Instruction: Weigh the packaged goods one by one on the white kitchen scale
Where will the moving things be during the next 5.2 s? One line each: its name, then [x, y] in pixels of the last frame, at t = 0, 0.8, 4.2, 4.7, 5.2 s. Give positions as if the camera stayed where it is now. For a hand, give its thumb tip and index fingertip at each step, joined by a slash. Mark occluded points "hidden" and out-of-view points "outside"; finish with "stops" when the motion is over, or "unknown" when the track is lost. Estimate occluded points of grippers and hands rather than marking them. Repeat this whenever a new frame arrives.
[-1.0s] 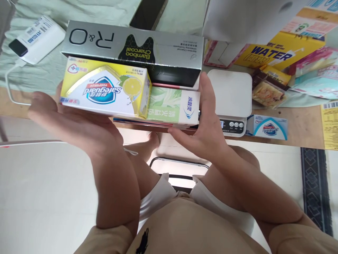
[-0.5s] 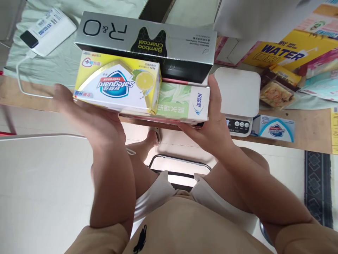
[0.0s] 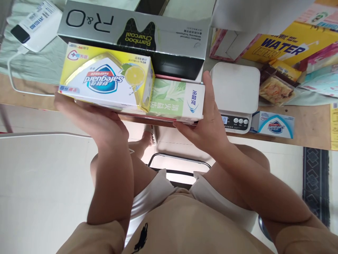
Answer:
blue and white Safeguard soap box: [275, 126] [275, 126] [180, 90] stops
left hand: [66, 85]/[95, 92] [66, 76]/[85, 83] [42, 88]/[85, 71] unknown
right hand: [175, 122]/[203, 69] [171, 125]/[182, 91] [183, 126]/[228, 47] [292, 116]/outside outside

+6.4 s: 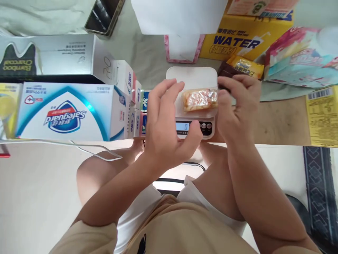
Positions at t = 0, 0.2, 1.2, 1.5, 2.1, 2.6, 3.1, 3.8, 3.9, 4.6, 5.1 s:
pastry in clear wrapper: [200, 99] [200, 99] [196, 100] [172, 58] [147, 80] [147, 80] [147, 80] [147, 80] [147, 80] [147, 80] hidden
dark brown wrapped snack bar: [228, 71] [228, 71] [228, 71] [228, 71] [234, 77] [237, 81] [205, 87] [203, 90] [203, 90] [217, 69] [148, 76]
left hand: [200, 123]/[191, 86] [187, 121]/[187, 89] [178, 159]/[179, 176] [166, 182]/[167, 206] [174, 161]/[182, 174] [209, 150]/[220, 158] [194, 148]/[204, 154] [186, 175]/[175, 183] [186, 173]/[176, 181] [199, 184]/[192, 196] [184, 184]/[166, 190]
right hand: [222, 93]/[217, 80] [235, 93]/[227, 77] [204, 111]/[194, 90] [179, 83]/[176, 52] [189, 77]/[182, 59] [239, 95]/[244, 75] [217, 86]/[220, 76] [231, 85]/[227, 78] [229, 87]/[224, 80] [216, 89]/[221, 71] [187, 79]/[183, 61]

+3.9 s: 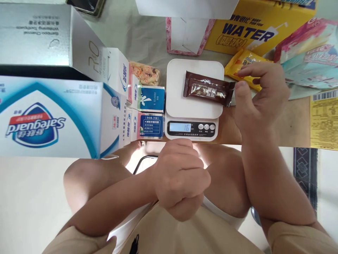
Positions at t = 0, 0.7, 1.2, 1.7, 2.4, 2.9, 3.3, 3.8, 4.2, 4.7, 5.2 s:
dark brown wrapped snack bar: [209, 89] [228, 66] [147, 71] stops
yellow wrapped sulfur soap: [243, 66] [243, 66] [243, 66] [244, 68] [196, 86] [198, 94] [198, 94] [192, 94] [182, 46] [143, 65] [150, 64]
left hand: [191, 182]/[181, 195] [205, 195]/[198, 211] [190, 198]/[172, 211] [202, 187]/[194, 199] [196, 169]/[194, 184] [199, 196]/[190, 201] [196, 209]/[187, 207] [187, 197]/[178, 199] [187, 188]/[176, 190] [175, 182]/[162, 183] [180, 184]/[168, 184]
right hand: [239, 88]/[234, 78] [225, 88]/[231, 68] [195, 76]/[189, 54] [232, 83]/[249, 61] [195, 101]/[196, 75] [277, 92]/[265, 47] [239, 86]/[230, 62] [195, 109]/[188, 79] [183, 72]/[179, 42] [141, 72]/[131, 50] [162, 70]/[150, 52]

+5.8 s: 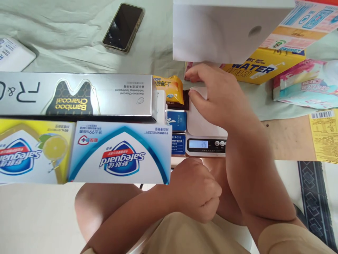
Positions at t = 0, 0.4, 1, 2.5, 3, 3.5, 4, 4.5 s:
dark brown wrapped snack bar: [178, 103] [176, 99] [166, 93] stops
orange laundry soap pack: [301, 23] [301, 23] [301, 23] outside outside hidden [268, 104] [255, 101]
left hand: [209, 197]/[197, 199] [211, 197]/[198, 199] [210, 198]/[197, 199] [322, 5]/outside outside unknown
right hand: [190, 95]/[180, 83] [186, 105]/[180, 89] [184, 100]/[175, 86] unknown

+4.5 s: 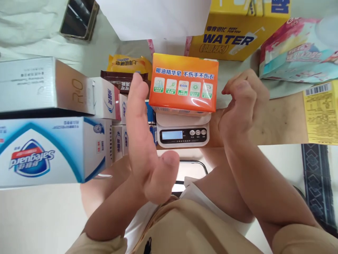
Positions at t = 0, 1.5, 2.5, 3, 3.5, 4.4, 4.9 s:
orange laundry soap pack: [184, 83] [183, 84] hidden hidden outside [75, 79] [71, 70]
left hand: [169, 128]/[149, 71] [168, 144]/[165, 87] unknown
right hand: [239, 84]/[234, 104] [193, 124]/[215, 67] unknown

